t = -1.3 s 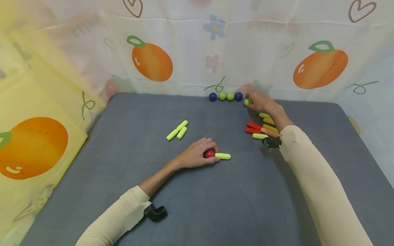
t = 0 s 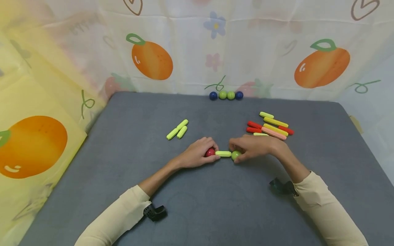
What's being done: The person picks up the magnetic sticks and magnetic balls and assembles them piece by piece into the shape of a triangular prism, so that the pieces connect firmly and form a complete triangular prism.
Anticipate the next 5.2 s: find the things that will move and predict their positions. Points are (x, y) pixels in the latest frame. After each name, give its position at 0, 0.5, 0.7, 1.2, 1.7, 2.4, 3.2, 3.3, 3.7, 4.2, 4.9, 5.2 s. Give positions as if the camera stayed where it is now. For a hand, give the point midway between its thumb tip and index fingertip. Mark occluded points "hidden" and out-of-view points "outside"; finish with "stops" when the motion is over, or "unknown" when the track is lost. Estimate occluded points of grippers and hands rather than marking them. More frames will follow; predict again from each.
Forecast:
short lime-green magnetic stick: (260, 135) (260, 135) (260, 135) (258, 137) (254, 141) (237, 144) (238, 149) stops
dark blue magnetic ball: (239, 96) (239, 96) (239, 96) (239, 96) (239, 96) (239, 96) (239, 96) (239, 96) (240, 102) (240, 113) (236, 136) (236, 138)
right hand: (230, 158) (228, 160) (230, 156) (254, 141) (248, 145) (233, 144) (235, 119) (235, 107) (236, 102) (232, 115) (226, 139) (228, 141)

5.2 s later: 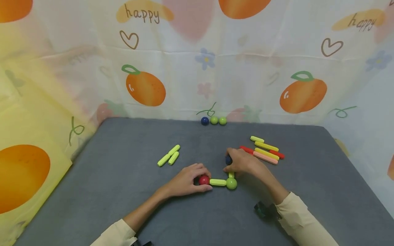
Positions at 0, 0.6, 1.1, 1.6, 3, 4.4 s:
short lime-green magnetic stick: (231, 175) (229, 168) (228, 168) (229, 166) stops
short lime-green magnetic stick: (174, 158) (174, 158) (174, 158) (174, 158) (177, 154) (206, 165)
left hand: (208, 183) (207, 183) (208, 182) (207, 181) (175, 155) (203, 165)

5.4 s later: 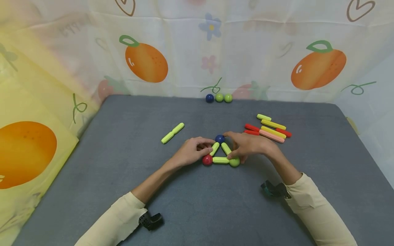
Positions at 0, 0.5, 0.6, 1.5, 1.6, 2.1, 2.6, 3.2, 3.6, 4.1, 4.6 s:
short red magnetic stick: hidden hidden hidden (249, 133) (248, 133) (246, 137) (216, 141) (209, 149) stops
left hand: (210, 147) (204, 160) (205, 160) (206, 157) (206, 158) (207, 159) (206, 159) stops
right hand: (220, 146) (223, 145) (226, 141) (246, 133) (245, 135) (245, 139) (213, 145) (207, 151) (232, 127) (244, 127) (243, 125)

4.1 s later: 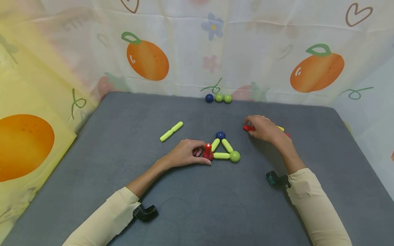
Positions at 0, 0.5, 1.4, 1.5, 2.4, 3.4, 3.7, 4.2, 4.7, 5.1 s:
short red magnetic stick: (248, 128) (249, 124) (241, 128) (240, 133) (238, 149) stops
green magnetic ball: (228, 99) (228, 99) (228, 99) (228, 99) hidden (228, 99) (230, 102) (231, 101) (240, 119) (243, 144)
right hand: (243, 127) (243, 125) (238, 129) (236, 134) (235, 149) (226, 100) (226, 102) (224, 99) (232, 122) (237, 148)

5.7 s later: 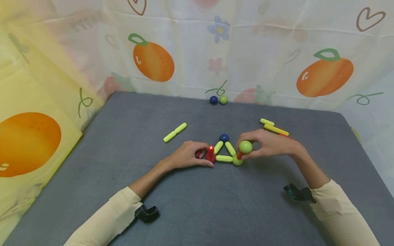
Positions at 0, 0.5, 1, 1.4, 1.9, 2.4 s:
left hand: (205, 161) (206, 161) (205, 161) (205, 161) (206, 132) (213, 102)

